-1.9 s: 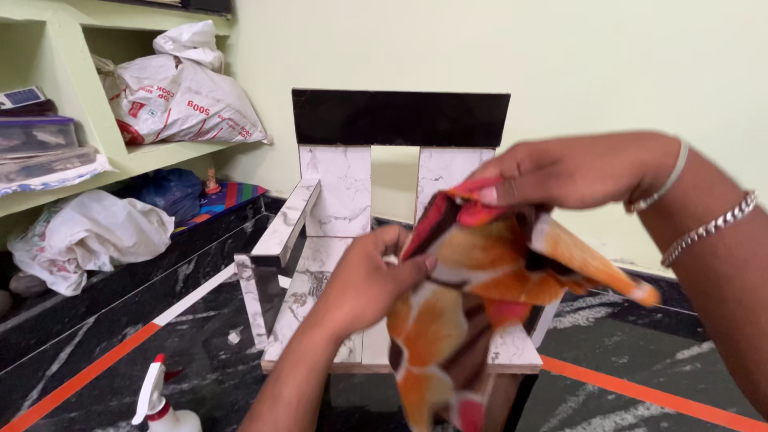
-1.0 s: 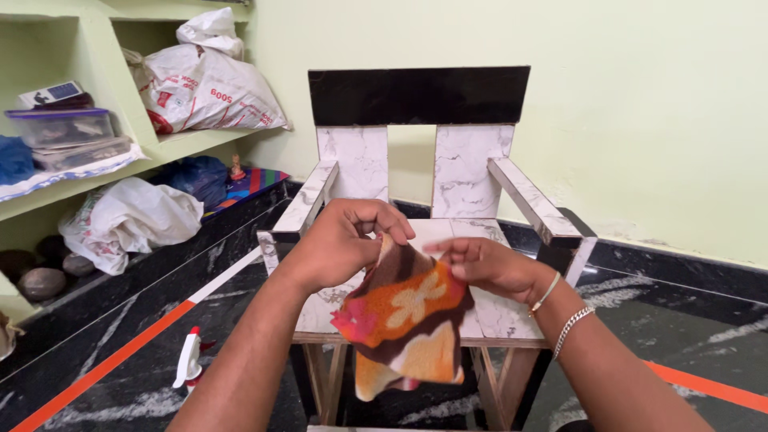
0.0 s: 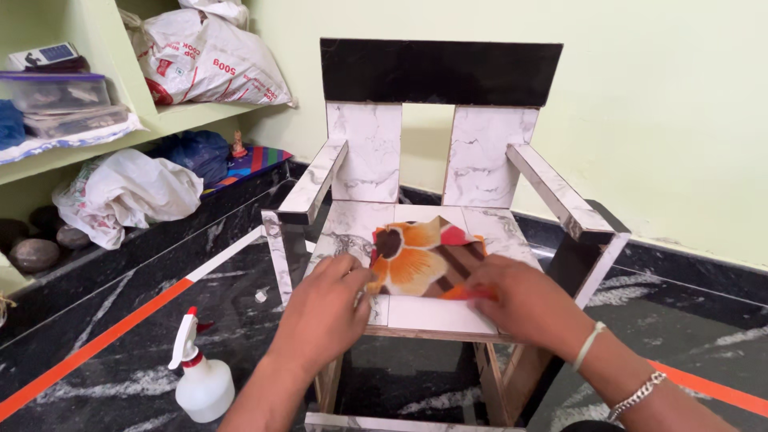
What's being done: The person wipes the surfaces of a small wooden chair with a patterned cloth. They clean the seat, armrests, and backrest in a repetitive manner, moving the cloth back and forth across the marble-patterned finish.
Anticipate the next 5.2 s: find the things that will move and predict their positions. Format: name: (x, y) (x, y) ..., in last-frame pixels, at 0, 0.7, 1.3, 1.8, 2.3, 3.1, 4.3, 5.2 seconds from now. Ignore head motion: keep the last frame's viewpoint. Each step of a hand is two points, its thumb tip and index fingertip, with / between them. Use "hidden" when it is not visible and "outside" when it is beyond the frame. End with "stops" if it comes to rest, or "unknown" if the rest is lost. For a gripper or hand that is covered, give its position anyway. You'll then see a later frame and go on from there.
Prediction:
orange floral patterned cloth: (427, 258) (433, 281) (427, 280) (423, 277) (421, 278) (434, 222) (426, 268) (628, 408)
left hand: (366, 297)/(375, 275) (385, 298)/(376, 293) (383, 236)/(362, 229) (383, 225)/(366, 207) (393, 225)/(385, 218) (407, 175)/(399, 170) (398, 314)/(397, 301) (523, 287)/(508, 252)
right hand: (471, 298)/(473, 288) (474, 285)/(483, 257) (481, 229)/(494, 221) (470, 252)/(482, 245) (469, 255)/(486, 240) (475, 199)/(494, 174) (457, 308)/(452, 293) (687, 370)/(638, 343)

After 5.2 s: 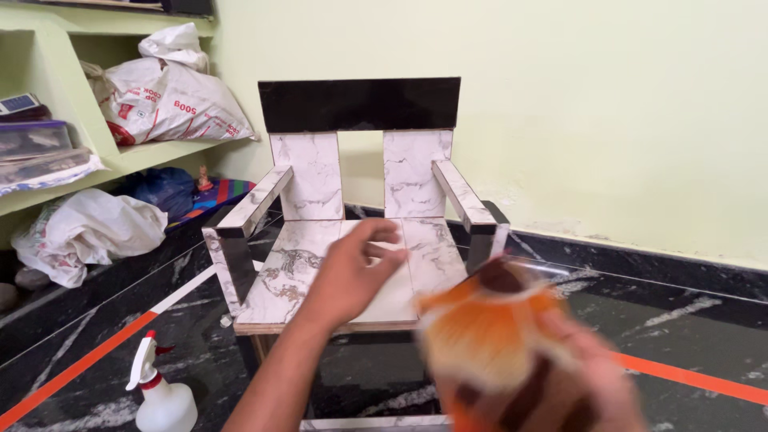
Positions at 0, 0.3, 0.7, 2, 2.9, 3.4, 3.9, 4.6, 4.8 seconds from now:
orange floral patterned cloth: (504, 348) (511, 180) (478, 200) (460, 180) (505, 212) (505, 222) (442, 281) (378, 277) (384, 273)
left hand: (404, 256)/(396, 232) (397, 263)/(385, 244) (384, 264)/(365, 247) (366, 261)/(340, 235) (361, 260)/(337, 236) (362, 265)/(338, 239) (414, 277)/(410, 249) (343, 276)/(346, 260) (359, 276)/(355, 252)
right hand: (538, 309)/(511, 298) (530, 207)/(517, 209) (493, 198)/(477, 201) (481, 184)/(478, 196) (521, 206)/(514, 217) (531, 224)/(523, 235) (494, 277)/(475, 278) (395, 252)/(385, 245) (390, 246)/(379, 244)

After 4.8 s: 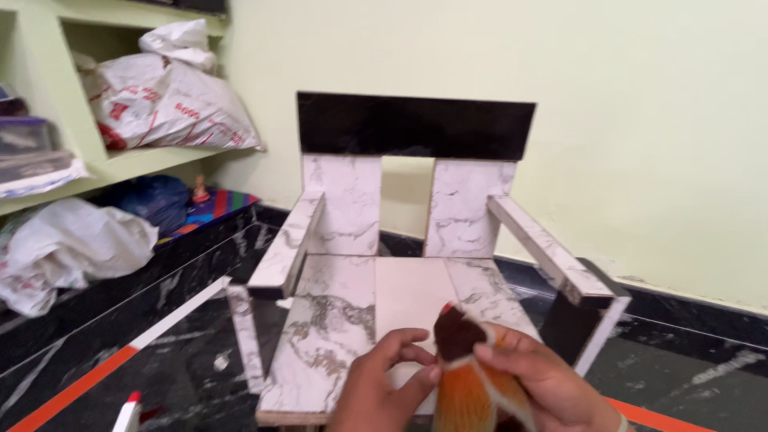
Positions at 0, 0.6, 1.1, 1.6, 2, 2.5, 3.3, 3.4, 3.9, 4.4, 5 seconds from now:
orange floral patterned cloth: (470, 378) (408, 316) (386, 311) (364, 292) (356, 302) (363, 321) (358, 340) (360, 304) (396, 279) (400, 332) (369, 279)
left hand: (434, 376)/(424, 337) (196, 330)/(165, 319) (202, 325)/(206, 311) (236, 326)/(264, 304) (239, 328)/(265, 300) (241, 328)/(275, 301) (239, 329)/(269, 303) (242, 332)/(272, 304) (238, 331)/(273, 305) (244, 326)/(266, 299) (250, 329)/(270, 313)
right hand: (482, 342)/(458, 331) (418, 297)/(413, 291) (373, 327)/(371, 305) (322, 321)/(331, 304) (315, 329)/(317, 299) (305, 350)/(312, 322) (317, 377)/(312, 327) (310, 336)/(316, 309) (352, 292)/(359, 264) (352, 357)/(355, 315) (326, 298)/(331, 265)

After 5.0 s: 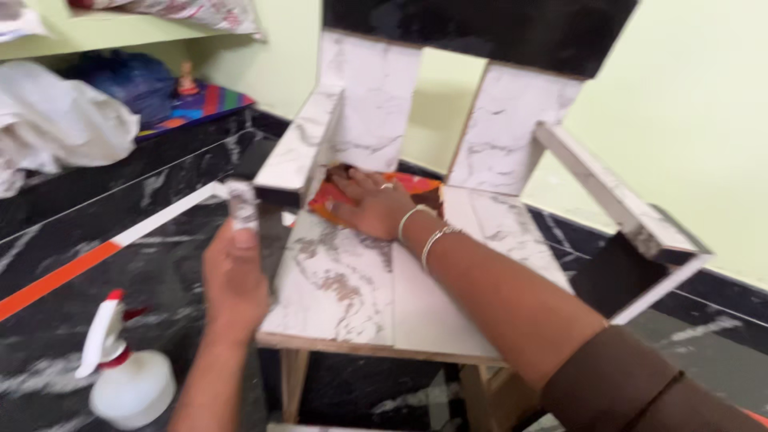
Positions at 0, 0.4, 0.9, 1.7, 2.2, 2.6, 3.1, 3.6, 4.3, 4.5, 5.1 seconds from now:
orange floral patterned cloth: (382, 194) (494, 231) (478, 202) (496, 228) (391, 213) (364, 236) (378, 213) (370, 266) (286, 292) (287, 273) (432, 261)
left hand: (245, 230)/(267, 216) (245, 225)/(275, 219) (252, 227)/(263, 206) (245, 227)/(259, 211) (245, 230)/(263, 205) (240, 234)/(265, 207) (225, 235)/(264, 205) (226, 229)/(274, 216) (231, 237)/(266, 219) (256, 240)/(274, 224) (220, 226)/(270, 207)
right hand: (332, 209)/(337, 174) (450, 230)/(463, 198) (476, 217)/(475, 207) (437, 235)/(435, 216) (329, 233)/(338, 193) (305, 263)/(310, 220) (293, 231)/(303, 206) (310, 268)/(314, 237) (259, 232)/(245, 199) (241, 228)/(255, 194) (476, 197)/(426, 194)

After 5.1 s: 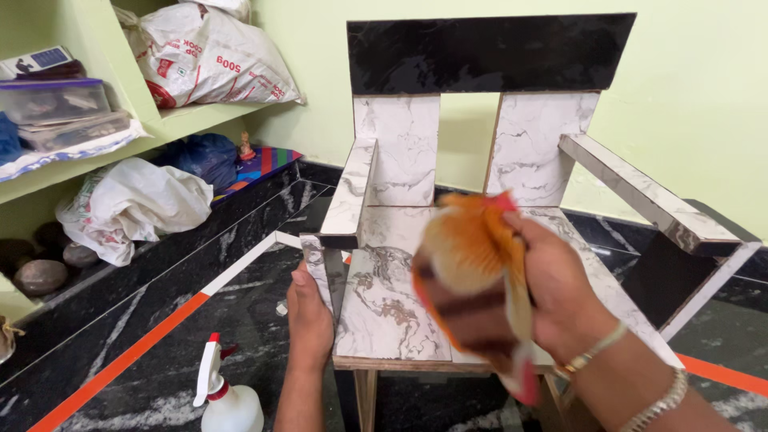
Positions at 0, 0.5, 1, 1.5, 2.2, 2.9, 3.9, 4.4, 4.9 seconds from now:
orange floral patterned cloth: (474, 278) (350, 320) (355, 187) (325, 205) (345, 144) (367, 216) (377, 186) (380, 156) (383, 232)
right hand: (505, 216)/(460, 219) (324, 306)/(317, 283) (345, 231)/(336, 223) (342, 242)/(312, 223) (359, 144)/(352, 149) (390, 219)/(367, 215) (392, 171)/(372, 169) (388, 140)/(369, 147) (401, 226)/(372, 234)

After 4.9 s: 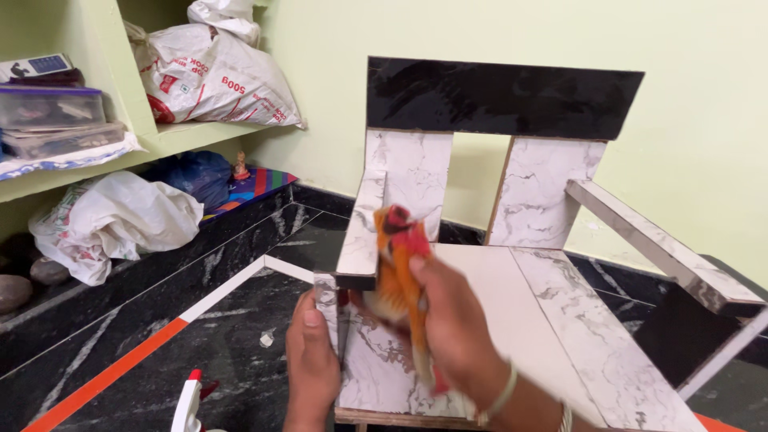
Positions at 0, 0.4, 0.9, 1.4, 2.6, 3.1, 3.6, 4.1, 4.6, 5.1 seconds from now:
orange floral patterned cloth: (402, 270) (520, 323) (449, 331) (427, 255) (451, 339) (367, 361) (351, 355) (381, 350) (387, 359) (454, 305)
left hand: (307, 309)/(338, 288) (307, 305)/(335, 291) (311, 305)/(332, 283) (312, 306)/(336, 281) (311, 305)/(334, 284) (311, 315)/(334, 293) (291, 322)/(322, 294) (300, 306)/(339, 280) (282, 311)/(333, 281) (300, 310)/(334, 282)
right hand: (421, 266)/(389, 271) (577, 261)/(536, 251) (413, 376)/(400, 328) (371, 286)/(368, 261) (461, 310)/(424, 314) (300, 384)/(349, 302) (271, 405)/(336, 311) (311, 397)/(357, 327) outside/(353, 309) (423, 293)/(412, 269)

